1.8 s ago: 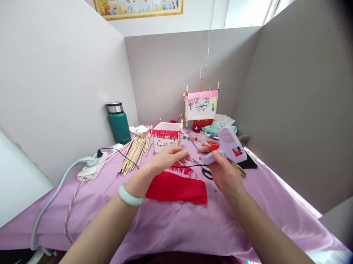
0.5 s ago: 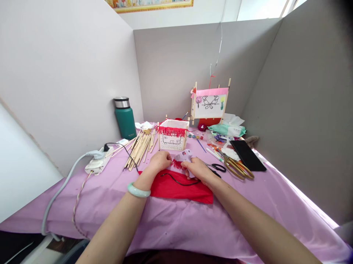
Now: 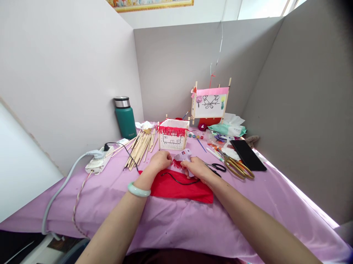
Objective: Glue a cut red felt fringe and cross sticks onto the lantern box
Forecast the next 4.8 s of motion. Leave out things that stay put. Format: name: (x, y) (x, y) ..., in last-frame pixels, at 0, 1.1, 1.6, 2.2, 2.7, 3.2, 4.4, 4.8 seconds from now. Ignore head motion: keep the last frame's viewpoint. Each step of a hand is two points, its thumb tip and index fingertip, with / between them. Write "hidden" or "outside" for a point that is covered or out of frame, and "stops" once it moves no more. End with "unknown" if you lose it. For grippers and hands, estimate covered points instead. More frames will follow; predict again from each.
lavender hot glue gun: (185, 157) (186, 157) (193, 154) (204, 168) stops
red felt fringe strip: (177, 164) (179, 164) (182, 165) (185, 163) (175, 154) (167, 154) (186, 154) (194, 153)
paper and stick lantern box with red trim: (173, 136) (173, 136) (173, 136) (173, 136) (174, 135) (175, 139) (188, 137) (188, 137)
left hand: (170, 162)/(171, 162) (170, 162)/(171, 162) (170, 162)/(171, 162) (174, 154)/(171, 155) (173, 141)/(170, 141) (168, 138)/(164, 139) (189, 137)/(187, 133) (193, 144)/(195, 148)
right hand: (182, 163)/(182, 169) (184, 164)/(184, 170) (190, 159)/(192, 166) (200, 160)/(207, 162) (183, 129)/(184, 133) (179, 133)/(179, 134) (191, 142)/(188, 149) (201, 141)/(199, 148)

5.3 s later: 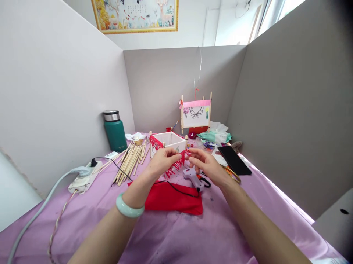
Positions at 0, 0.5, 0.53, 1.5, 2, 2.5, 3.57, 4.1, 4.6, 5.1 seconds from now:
red felt fringe strip: (177, 164) (179, 156) (179, 154) (179, 146) (181, 146) (181, 145) (176, 145) stops
left hand: (183, 155)/(179, 159) (182, 147)/(181, 149) (182, 145)/(181, 147) (180, 141)/(180, 139) (179, 142)/(185, 139) (179, 143)/(186, 140) (173, 137)/(173, 141) (175, 140)/(169, 145) (169, 143)/(169, 142) (169, 145)/(171, 147)
right hand: (188, 157)/(186, 151) (187, 144)/(189, 147) (187, 143)/(189, 146) (184, 139)/(189, 143) (184, 137)/(188, 142) (187, 140)/(191, 144) (189, 143)/(184, 139) (189, 147)/(181, 140) (191, 151)/(184, 144) (186, 151)/(176, 141)

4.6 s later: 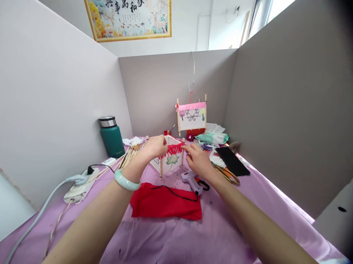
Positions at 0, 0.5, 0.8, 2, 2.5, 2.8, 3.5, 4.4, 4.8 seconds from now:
lavender hot glue gun: (191, 179) (191, 179) (191, 179) (206, 153) (194, 147) (191, 146) stops
left hand: (166, 147)/(165, 146) (166, 149)/(168, 150) (165, 150)/(167, 152) (173, 149)/(174, 152) (174, 151)/(176, 151) (170, 150)/(171, 150) stops
right hand: (188, 154)/(181, 147) (183, 154)/(173, 144) (183, 155)/(173, 146) (200, 164)/(197, 156) (190, 150)/(185, 153) (186, 149)/(183, 153) (186, 149)/(183, 154) (186, 149)/(183, 155) (184, 150)/(182, 157)

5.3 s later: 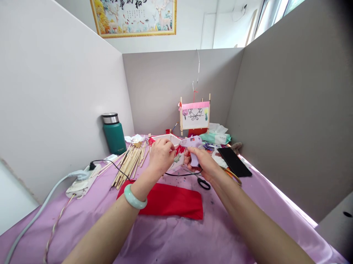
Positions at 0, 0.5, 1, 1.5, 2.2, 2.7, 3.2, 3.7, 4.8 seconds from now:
lavender hot glue gun: (194, 144) (191, 145) (199, 150) (189, 178) (190, 181) stops
right hand: (188, 148)/(186, 155) (185, 151)/(183, 156) (193, 157)/(193, 164) (189, 179)/(198, 179) (185, 152)/(178, 143) (190, 143)/(188, 144) (187, 141)/(186, 145) (187, 140)/(186, 145) (188, 146)/(184, 142)

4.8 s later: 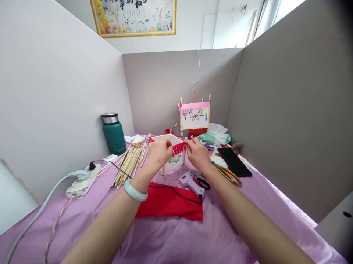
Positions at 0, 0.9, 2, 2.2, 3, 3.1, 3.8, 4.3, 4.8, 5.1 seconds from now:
lavender hot glue gun: (190, 181) (190, 181) (190, 181) (189, 181) (204, 160) (204, 164) (183, 154) stops
red felt fringe strip: (178, 149) (176, 150) (173, 150) (173, 150) (174, 150) (174, 150) (171, 154) stops
left hand: (170, 146)/(171, 147) (171, 146)/(171, 147) (164, 138)/(166, 143) (159, 142)/(160, 144) (164, 153)/(162, 153) stops
right hand: (188, 146)/(184, 142) (183, 151)/(176, 144) (192, 166)/(193, 170) (190, 175)/(195, 179) (205, 166)/(201, 162) (196, 167)/(192, 162) (181, 149)/(170, 161) (180, 147)/(171, 163) stops

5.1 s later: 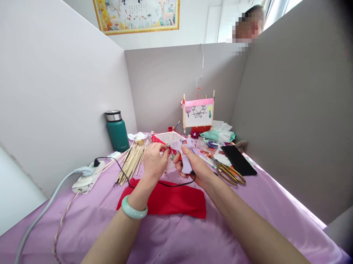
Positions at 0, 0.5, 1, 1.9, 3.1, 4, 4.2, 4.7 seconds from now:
lavender hot glue gun: (184, 150) (186, 148) (188, 161) (191, 181) stops

